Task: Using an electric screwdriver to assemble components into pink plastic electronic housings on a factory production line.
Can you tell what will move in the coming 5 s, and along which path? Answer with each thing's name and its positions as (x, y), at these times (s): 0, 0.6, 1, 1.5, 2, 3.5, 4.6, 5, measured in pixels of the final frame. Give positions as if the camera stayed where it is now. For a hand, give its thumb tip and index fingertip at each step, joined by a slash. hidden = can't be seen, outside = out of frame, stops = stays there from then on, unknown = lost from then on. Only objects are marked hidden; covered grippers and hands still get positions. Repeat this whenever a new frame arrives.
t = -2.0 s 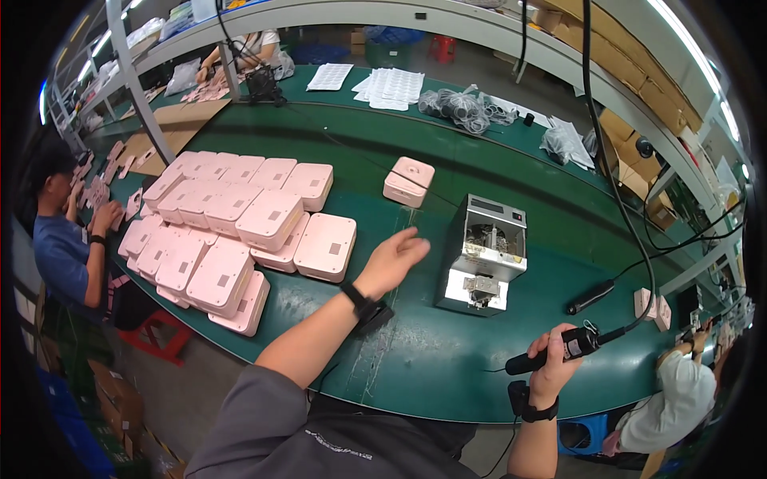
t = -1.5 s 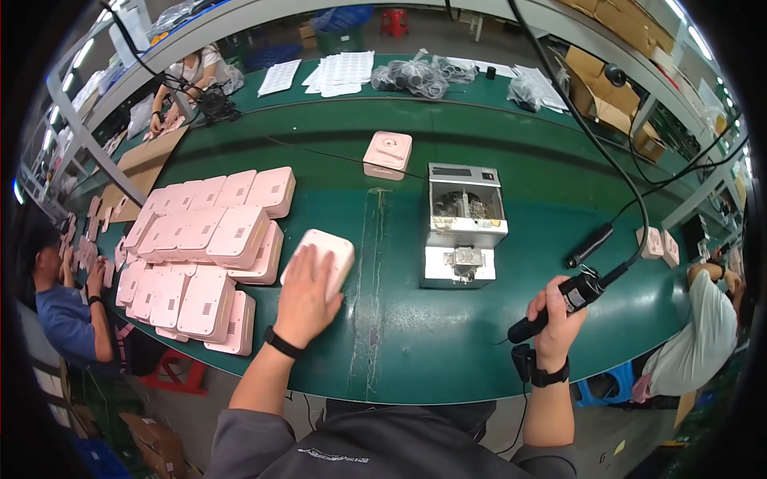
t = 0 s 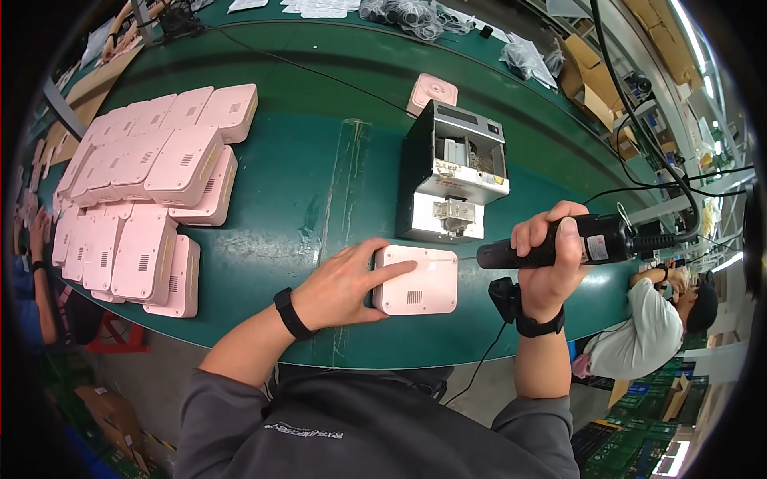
black electric screwdriver: (554, 244) (536, 239) (546, 208) (515, 232) (539, 237) (469, 268) (540, 279) (529, 288)
pink plastic housing: (416, 280) (413, 283) (411, 285) (410, 281) (414, 285) (404, 292) (396, 268) (403, 266)
right hand: (563, 221)/(551, 216) (541, 214)/(533, 211) (559, 180)/(544, 173) (517, 209)/(504, 202) (550, 208)/(533, 200) (455, 258)/(454, 235) (557, 263)/(540, 247) (537, 281)/(525, 265)

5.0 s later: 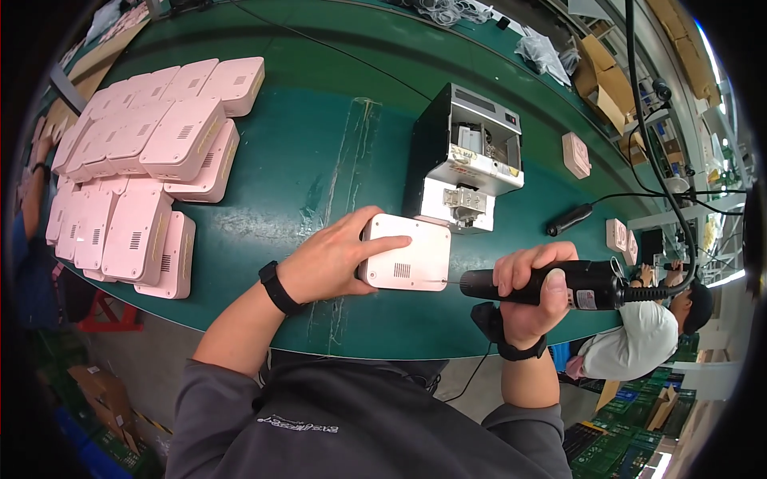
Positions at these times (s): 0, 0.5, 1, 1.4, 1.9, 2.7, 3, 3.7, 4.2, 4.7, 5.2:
black electric screwdriver: (543, 284) (564, 243) (542, 278) (496, 313) (505, 303) (469, 335) (403, 327) (541, 320) (578, 310) (574, 296) (584, 280)
pink plastic housing: (407, 253) (400, 257) (388, 262) (387, 257) (387, 254) (381, 260) (378, 263) (376, 278) (384, 212) (571, 49) (571, 49)
left hand: (370, 284)/(409, 241) (366, 290)/(404, 244) (365, 288)/(401, 243) (367, 286)/(403, 242) (365, 287)/(402, 242) (374, 292)/(402, 244) (368, 294)/(398, 247) (366, 304)/(393, 249) (306, 197)/(335, 215) (321, 223)/(281, 166) (168, 302)/(121, 273)
right hand: (553, 276)/(539, 259) (576, 218)/(559, 206) (572, 252)/(548, 234) (508, 327)/(501, 283) (519, 307)/(507, 272) (509, 368)/(492, 294) (400, 372)/(424, 294) (567, 332)/(557, 279) (589, 290)/(584, 287) (582, 275)/(574, 273) (583, 267)/(573, 267)

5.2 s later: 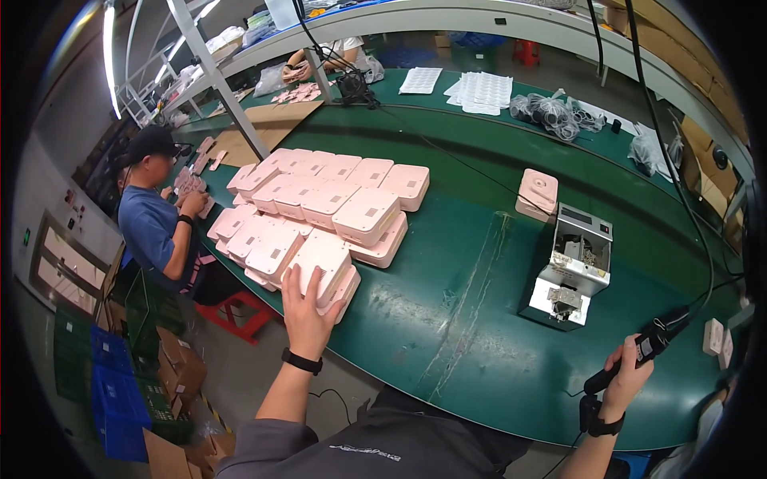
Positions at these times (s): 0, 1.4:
black electric screwdriver: (635, 352) (605, 267)
pink plastic housing: (318, 267) (514, 336)
left hand: (337, 304)/(318, 272) (485, 356)/(519, 321)
right hand: (633, 338)/(629, 342) (610, 244)/(608, 245)

